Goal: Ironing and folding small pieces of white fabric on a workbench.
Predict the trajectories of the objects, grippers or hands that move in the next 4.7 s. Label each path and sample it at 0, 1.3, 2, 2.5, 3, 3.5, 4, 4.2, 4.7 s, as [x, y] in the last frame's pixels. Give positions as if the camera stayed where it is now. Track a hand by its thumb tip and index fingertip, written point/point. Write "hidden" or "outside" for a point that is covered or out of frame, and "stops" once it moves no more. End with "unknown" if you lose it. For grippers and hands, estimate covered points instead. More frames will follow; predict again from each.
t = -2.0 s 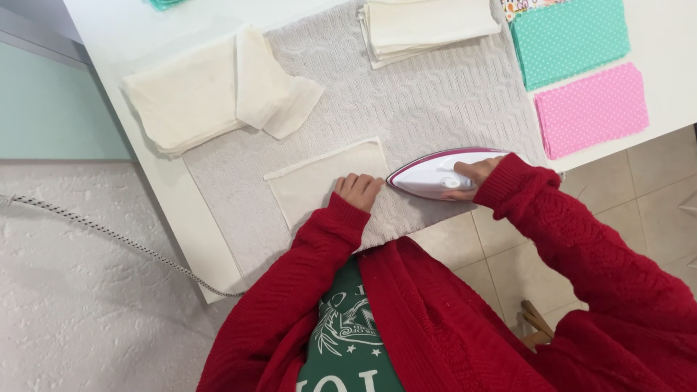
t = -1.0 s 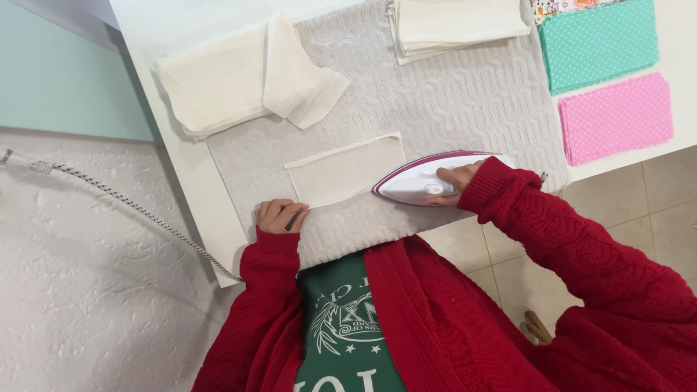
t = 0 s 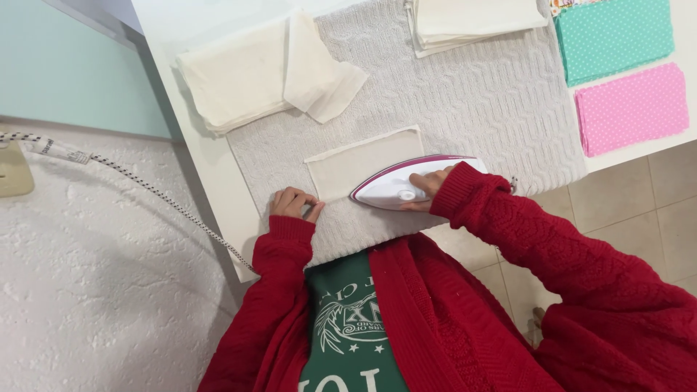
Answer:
white iron with magenta trim: [409, 185] [366, 195] [362, 196] [359, 197] [392, 188] [435, 176] [450, 173] [447, 175] [421, 181]
left hand: [322, 203]/[315, 206] [277, 197]/[274, 187] [273, 199]/[273, 185] [276, 204]/[280, 191] [333, 231]/[323, 205] [333, 229]/[327, 204] stops
right hand: [408, 207]/[423, 187] [357, 220]/[373, 197] [355, 218]/[371, 196] [353, 217]/[371, 198] [388, 206]/[408, 190] [430, 187]/[453, 177] [444, 182]/[468, 171] [445, 185]/[467, 172] [418, 198]/[437, 183]

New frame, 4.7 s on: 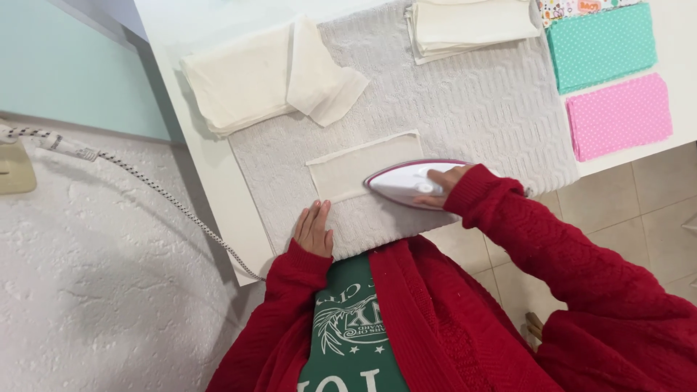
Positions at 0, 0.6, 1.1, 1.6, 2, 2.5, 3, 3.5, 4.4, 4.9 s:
white iron with magenta trim: [423, 184] [368, 199] [355, 202] [353, 201] [356, 202] [354, 207] [355, 207] [370, 204] [390, 194] [396, 189]
left hand: [332, 229]/[327, 206] [300, 226]/[281, 206] [291, 238]/[271, 210] [292, 238]/[270, 210] [303, 227]/[283, 203] [305, 226]/[281, 204] [304, 225]/[280, 203] [310, 228]/[295, 205] [356, 232]/[342, 199] [360, 228]/[347, 195]
right hand: [420, 200]/[438, 185] [357, 223]/[374, 204] [343, 224]/[361, 205] [338, 222]/[358, 205] [355, 219]/[368, 201] [348, 224]/[368, 210] [349, 221]/[372, 208] [365, 216]/[388, 204] [386, 201]/[411, 196] [392, 196]/[416, 192]

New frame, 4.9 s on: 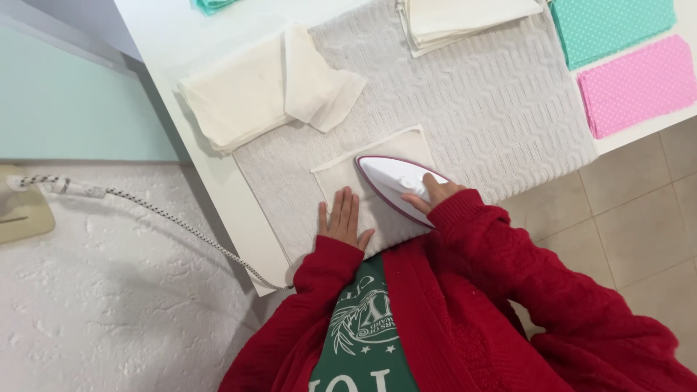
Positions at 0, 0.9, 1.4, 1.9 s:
white iron with magenta trim: [406, 188] [434, 178] [475, 181] [476, 184]
left hand: [373, 231]/[356, 198] [373, 230]/[356, 197] [410, 178]/[401, 145] [427, 225]/[430, 193]
right hand: [402, 196]/[427, 190] [435, 185]/[459, 185] [477, 189]/[499, 186] [478, 190]/[498, 191]

